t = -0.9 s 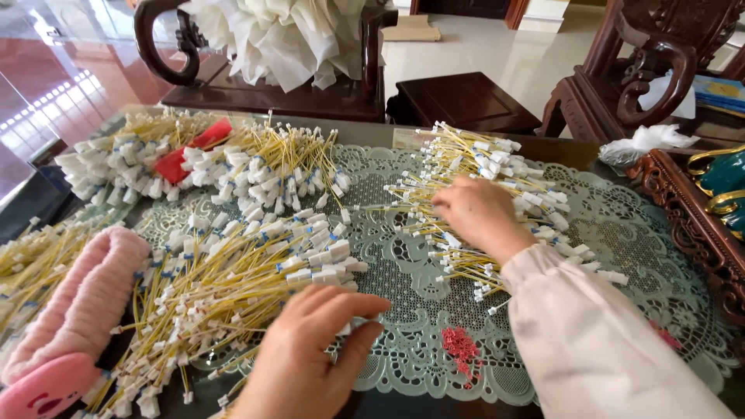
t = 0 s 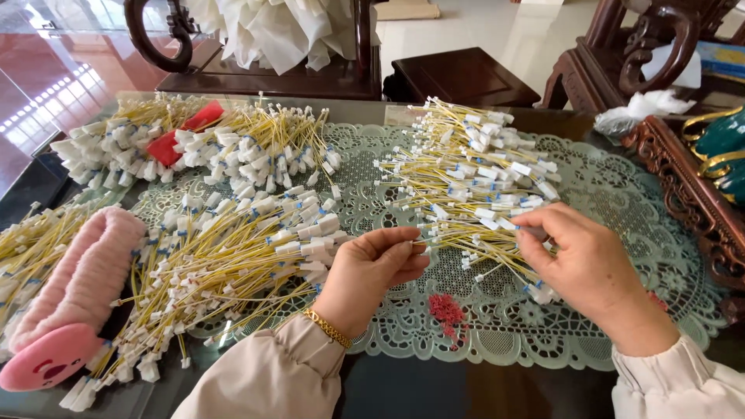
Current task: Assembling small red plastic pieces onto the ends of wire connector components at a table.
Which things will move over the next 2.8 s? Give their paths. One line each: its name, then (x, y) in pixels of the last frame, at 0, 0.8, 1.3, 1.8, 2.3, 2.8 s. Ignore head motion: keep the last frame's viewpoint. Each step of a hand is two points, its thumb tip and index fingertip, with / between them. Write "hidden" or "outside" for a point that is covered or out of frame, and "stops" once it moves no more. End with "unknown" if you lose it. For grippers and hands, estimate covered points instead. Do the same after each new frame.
yellow wire with white connectors: (468, 234) (455, 245) (459, 247) (462, 245) (440, 243) (437, 244)
small red plastic piece: hidden hidden (462, 330) (477, 298) (442, 257) (436, 251)
left hand: (408, 246)/(418, 236) (407, 251)/(414, 246) (411, 253)/(417, 247) (416, 245)/(422, 240) (422, 251)/(427, 247) (425, 253)/(430, 250)
right hand: (524, 236)/(518, 227) (473, 323)/(473, 319) (461, 330)/(473, 325) (482, 297)/(484, 300) (444, 261)/(447, 252) (441, 255)/(443, 246)

